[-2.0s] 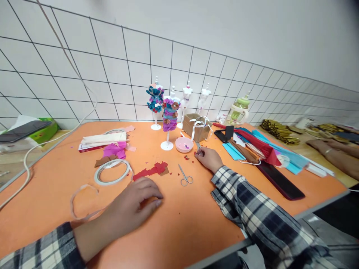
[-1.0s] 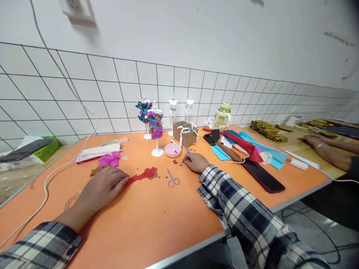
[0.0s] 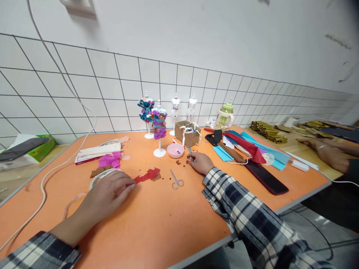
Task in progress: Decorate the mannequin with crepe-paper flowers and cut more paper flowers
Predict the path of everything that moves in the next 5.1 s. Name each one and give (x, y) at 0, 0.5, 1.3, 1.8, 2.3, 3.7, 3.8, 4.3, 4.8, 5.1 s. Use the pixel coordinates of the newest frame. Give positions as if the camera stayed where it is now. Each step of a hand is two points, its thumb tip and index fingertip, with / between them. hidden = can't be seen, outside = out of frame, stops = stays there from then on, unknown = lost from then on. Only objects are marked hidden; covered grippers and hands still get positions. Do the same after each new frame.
small metal scissors: (176, 181) (176, 181) hidden hidden hidden (177, 182) (176, 182) (171, 174) (175, 180) (176, 177)
tiny red and brown crepe-paper flower: hidden hidden (148, 195) (149, 191) (148, 191) (141, 192) (141, 192) (141, 192) (141, 191) (138, 189)
left hand: (133, 186)/(134, 186) (136, 189)/(138, 191) (146, 194)/(145, 200) (146, 193)/(145, 197) (146, 191)/(149, 190) (141, 193)/(140, 198) (141, 193)/(140, 198) (140, 192)/(138, 198) (141, 191)/(138, 196) (138, 189)/(136, 194)
right hand: (189, 162)/(187, 157) (178, 165)/(181, 164) (155, 188)/(148, 189) (151, 193)/(149, 187) (151, 193)/(149, 186) (181, 182)/(183, 183) (183, 184)/(183, 185) (177, 180)/(177, 179) (186, 181)/(183, 183) (184, 176)/(181, 177)

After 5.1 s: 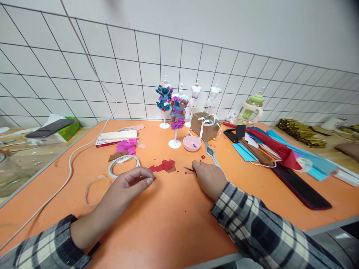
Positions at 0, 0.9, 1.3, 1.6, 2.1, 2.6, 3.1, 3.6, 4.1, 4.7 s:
small metal scissors: (191, 170) (187, 177) (187, 168) (187, 171) (167, 206) (167, 210) (169, 208) stops
tiny red and brown crepe-paper flower: (154, 179) (153, 176) (152, 175) (153, 175) (159, 184) (163, 192) (161, 193) stops
left hand: (154, 179)/(151, 183) (152, 176)/(150, 180) (151, 175)/(149, 178) (150, 176)/(150, 179) (156, 185)/(155, 189) (160, 192)/(159, 196) (159, 193)/(158, 197) (158, 195)/(158, 202) (158, 197)/(157, 204) (155, 196)/(155, 202)
right hand: (200, 170)/(196, 171) (200, 177)/(195, 178) (196, 171)/(190, 169) (189, 172)/(187, 169) (157, 229)/(169, 208) (156, 233)/(170, 212) (158, 234)/(171, 217) (160, 236)/(172, 221) (163, 234)/(170, 221) (165, 229)/(171, 220)

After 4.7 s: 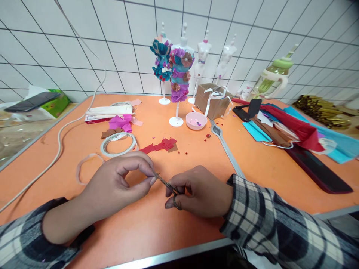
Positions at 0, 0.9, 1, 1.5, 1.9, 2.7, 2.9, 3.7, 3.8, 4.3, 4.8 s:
small metal scissors: (170, 188) (170, 185) (170, 185) (171, 182) (179, 163) (189, 158) hidden hidden hidden (184, 151) (184, 151)
tiny red and brown crepe-paper flower: (156, 176) (157, 173) (157, 173) (156, 171) (157, 161) (163, 162) (166, 170) (165, 169) stops
left hand: (151, 177)/(151, 184) (149, 174)/(151, 179) (149, 173)/(151, 178) (152, 170)/(154, 176) (157, 163)/(156, 162) (154, 174)/(162, 164) (157, 180)/(167, 172) (167, 174)/(168, 165) (166, 173)/(166, 168) (165, 171)/(166, 162) (160, 172)/(155, 171)
right hand: (164, 211)/(170, 202) (165, 203)/(176, 195) (166, 204)/(176, 196) (168, 200)/(174, 196) (173, 178)/(179, 170) (191, 160)/(190, 156) (177, 169)/(170, 165) (166, 169)/(167, 169) (165, 170)/(166, 170) (162, 170)/(164, 170) (166, 166)/(161, 170)

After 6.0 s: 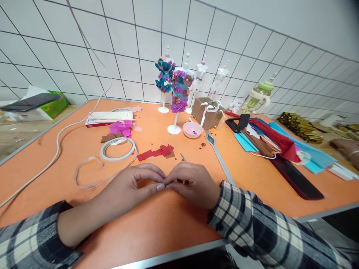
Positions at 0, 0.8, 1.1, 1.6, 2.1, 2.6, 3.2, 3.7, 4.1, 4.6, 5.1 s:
small metal scissors: (183, 158) (194, 155) (196, 155) (191, 161) (176, 188) (173, 198) (174, 196) (175, 198) (175, 194) (177, 186) (193, 158)
tiny red and brown crepe-paper flower: (164, 184) (155, 169) (156, 171) (154, 167) (158, 173) (164, 186) (163, 186) (163, 188) (161, 186) (160, 182) (158, 171)
left hand: (164, 184)/(164, 188) (155, 170)/(153, 172) (155, 172)/(153, 176) (155, 166)/(151, 171) (158, 174)/(156, 178) (159, 184)/(162, 189) (159, 184)/(162, 189) (158, 185)/(160, 191) (157, 184)/(159, 191) (159, 181)/(160, 186) (159, 172)/(159, 174)
right hand: (166, 184)/(164, 185) (205, 163)/(201, 164) (205, 160)/(203, 163) (199, 165)/(194, 163) (166, 212)/(173, 184) (166, 228)/(169, 196) (168, 223)/(171, 202) (170, 221)/(171, 201) (172, 214)/(170, 199) (173, 198)/(172, 186) (193, 167)/(194, 159)

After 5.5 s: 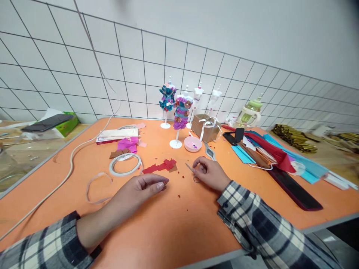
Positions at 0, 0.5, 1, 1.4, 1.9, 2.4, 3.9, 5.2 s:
left hand: (166, 185)/(167, 184) (166, 183)/(159, 192) (163, 183)/(162, 187) (162, 183)/(159, 189) (164, 184)/(161, 189) (164, 185)/(162, 187) stops
right hand: (193, 174)/(193, 170) (163, 184)/(164, 182) (163, 189)/(164, 188) (164, 188)/(166, 188) (165, 189)/(166, 187) (167, 186)/(168, 187) (168, 184)/(168, 180) (166, 187)/(167, 185)

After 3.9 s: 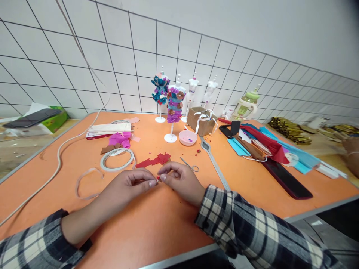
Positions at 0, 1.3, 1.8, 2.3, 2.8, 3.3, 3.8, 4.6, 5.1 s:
tiny red and brown crepe-paper flower: (159, 179) (157, 178) (158, 183) (156, 177) (157, 181) (158, 180) (157, 182) (173, 162) hidden
left hand: (159, 181)/(158, 186) (156, 179)/(156, 184) (157, 184)/(157, 188) (155, 179)/(154, 184) (155, 180)/(154, 186) (156, 181)/(157, 182) (156, 182)/(156, 186) (157, 178)/(158, 166) (157, 180)/(158, 176)
right hand: (159, 178)/(160, 174) (158, 181)/(160, 180) (163, 187)/(162, 187) (157, 183)/(158, 179) (157, 184)/(160, 182) (157, 182)/(160, 182) (159, 182)/(160, 181) (178, 158)/(177, 160) (196, 149)/(195, 150)

